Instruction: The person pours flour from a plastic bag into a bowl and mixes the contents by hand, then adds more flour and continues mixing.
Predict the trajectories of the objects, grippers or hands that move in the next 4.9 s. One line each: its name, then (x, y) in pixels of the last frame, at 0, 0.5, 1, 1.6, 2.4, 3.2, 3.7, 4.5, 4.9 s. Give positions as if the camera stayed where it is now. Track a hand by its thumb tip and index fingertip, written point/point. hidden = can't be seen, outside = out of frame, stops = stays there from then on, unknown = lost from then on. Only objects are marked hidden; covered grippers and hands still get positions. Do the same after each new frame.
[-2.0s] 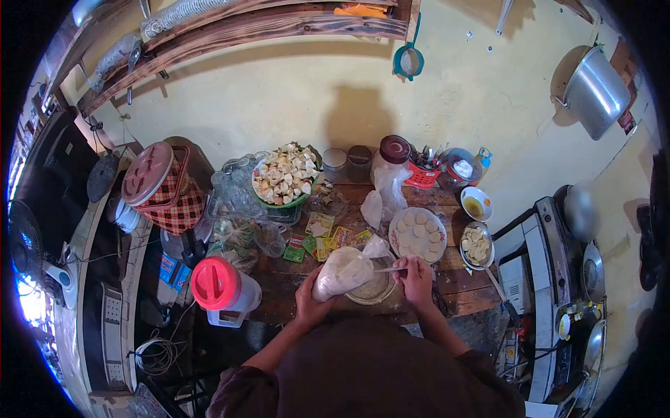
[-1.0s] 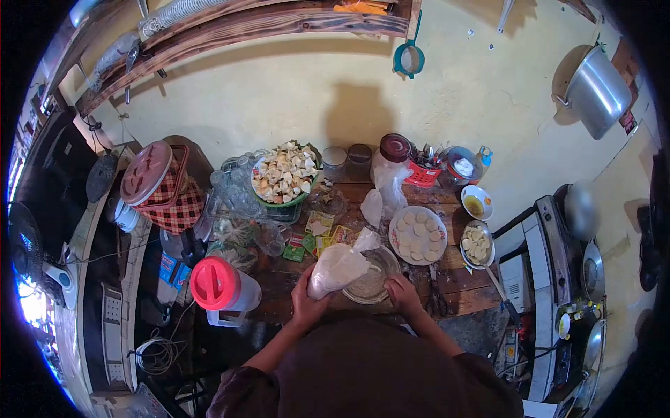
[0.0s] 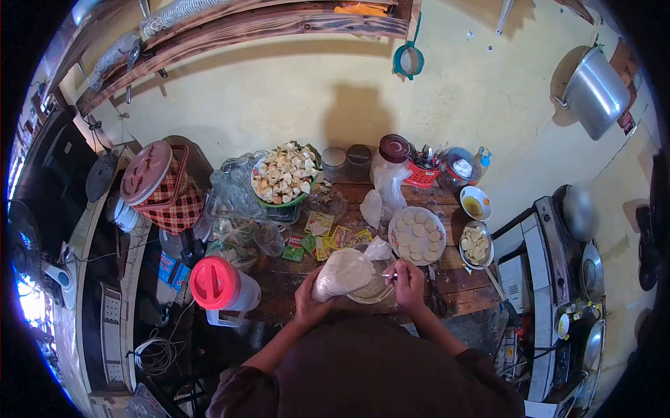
metal spoon: (385, 276) (389, 267) (394, 260) (394, 259) (385, 264) (383, 272) (389, 261) (385, 268) (389, 262)
right hand: (398, 263)/(390, 277) (418, 249)/(408, 263) (426, 254)/(420, 264) (421, 265)/(418, 273) (411, 266)/(407, 275) (395, 284)/(397, 287) (421, 277)/(417, 283) (401, 248)/(397, 265) (415, 239)/(409, 256)

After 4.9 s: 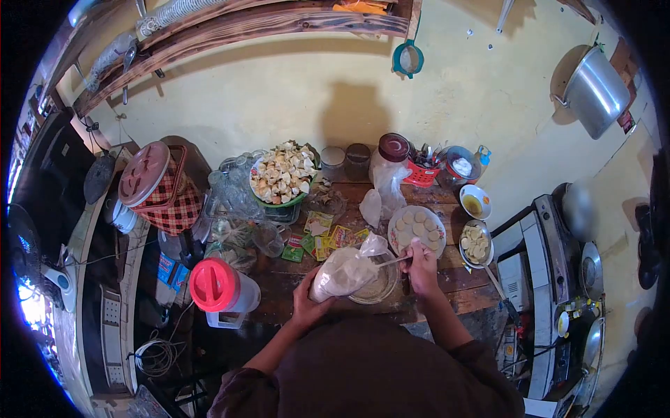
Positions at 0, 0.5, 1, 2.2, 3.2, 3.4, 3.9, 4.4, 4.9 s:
clear plastic bag of flour: (344, 272) (333, 267) (309, 263) (294, 283) (293, 264) stops
metal spoon: (389, 262) (394, 255) (383, 282) (374, 279) (383, 287) (367, 287) (379, 269) (370, 265) (363, 271)
left hand: (337, 298)/(322, 269) (331, 291)/(311, 264) (312, 288)/(292, 267) (285, 264)/(294, 268) (300, 274)/(288, 267) (332, 284)/(327, 268) (336, 283)/(339, 285) stops
right hand: (416, 239)/(410, 256) (433, 240)/(424, 255) (388, 284)/(392, 281) (385, 287)/(382, 282) (396, 294)/(392, 288) (377, 292)/(374, 287) (385, 271)/(384, 267) (374, 266)/(372, 263) (373, 270)/(370, 268)

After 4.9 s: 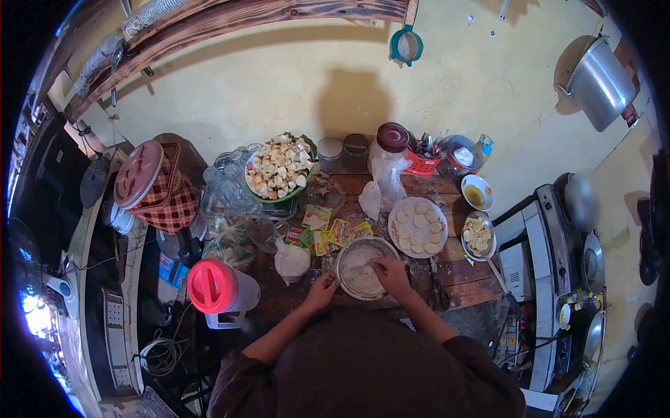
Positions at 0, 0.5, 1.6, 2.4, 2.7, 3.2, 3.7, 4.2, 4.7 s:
metal spoon: (363, 268) (366, 268) (384, 255) (369, 257) (372, 265) (383, 262) (372, 272) (372, 276) (371, 269)
right hand: (373, 266)/(371, 264) (376, 269)/(372, 263) (388, 248)/(386, 244) (372, 257)/(370, 255) (381, 265)/(378, 262) (387, 264)/(389, 262) (383, 254)/(378, 262) (374, 262)/(377, 273) (372, 263)/(375, 273)

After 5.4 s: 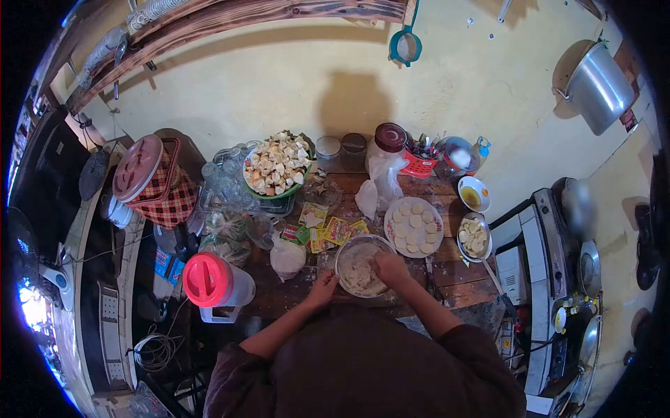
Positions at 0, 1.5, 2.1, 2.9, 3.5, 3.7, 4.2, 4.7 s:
metal spoon: (370, 268) (378, 255) (379, 256) (364, 267) (370, 267) (379, 274) (374, 281) (380, 280)
left hand: (337, 275)/(342, 277) (340, 278)/(344, 274) (340, 277)/(344, 274) (340, 278)/(344, 274) (333, 278)/(333, 277) (302, 281)/(291, 277) (300, 274)/(275, 250) (306, 269)/(289, 250)
right hand: (369, 260)/(376, 265) (389, 237)/(382, 254) (378, 239)/(383, 253) (364, 245)/(368, 263) (371, 252)/(371, 268) (384, 264)/(385, 271) (377, 286)/(382, 284) (381, 287)/(384, 284)

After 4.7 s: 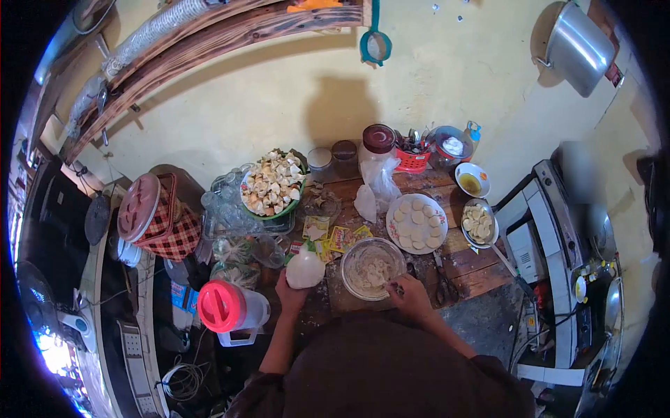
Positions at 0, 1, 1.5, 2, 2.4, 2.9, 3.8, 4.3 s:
clear plastic bag of flour: (305, 269) (352, 259) (348, 262) (351, 263) (352, 261) (347, 265) (355, 250) (339, 261)
left hand: (315, 282)/(296, 266) (329, 273)/(334, 253) (325, 276)/(328, 259) (329, 277)/(330, 261) (330, 275)/(328, 259) (326, 279)/(324, 264) (336, 262)/(335, 249) (321, 272)/(312, 261)

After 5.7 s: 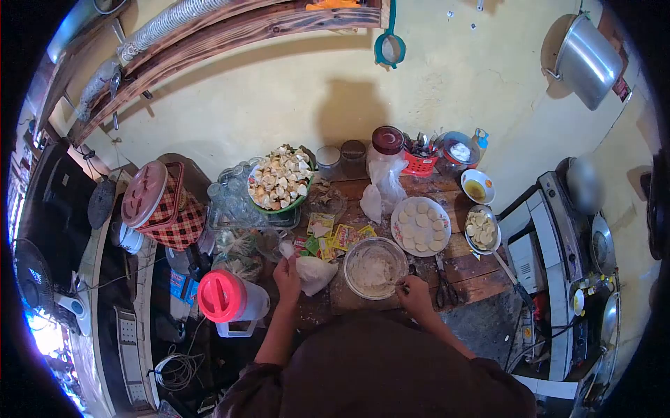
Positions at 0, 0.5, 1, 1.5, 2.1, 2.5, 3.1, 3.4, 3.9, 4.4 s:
clear plastic bag of flour: (312, 272) (295, 257) stops
metal spoon: (389, 283) (391, 283) (375, 271) (379, 263) (386, 272) (388, 250) (389, 250) (375, 265) (379, 266) (379, 257)
left hand: (292, 256)/(298, 254) (282, 247)/(274, 245) (351, 278)/(339, 264) (352, 256)/(348, 247) (350, 257)/(350, 251) stops
right hand: (398, 288)/(402, 283) (398, 286)/(402, 281) (383, 273)/(382, 270) (387, 267)/(382, 264) (386, 270)/(389, 268) (386, 249)/(388, 249) (385, 251)/(392, 249) (372, 264)/(378, 261) (382, 262)/(377, 256) (386, 261)/(380, 257)

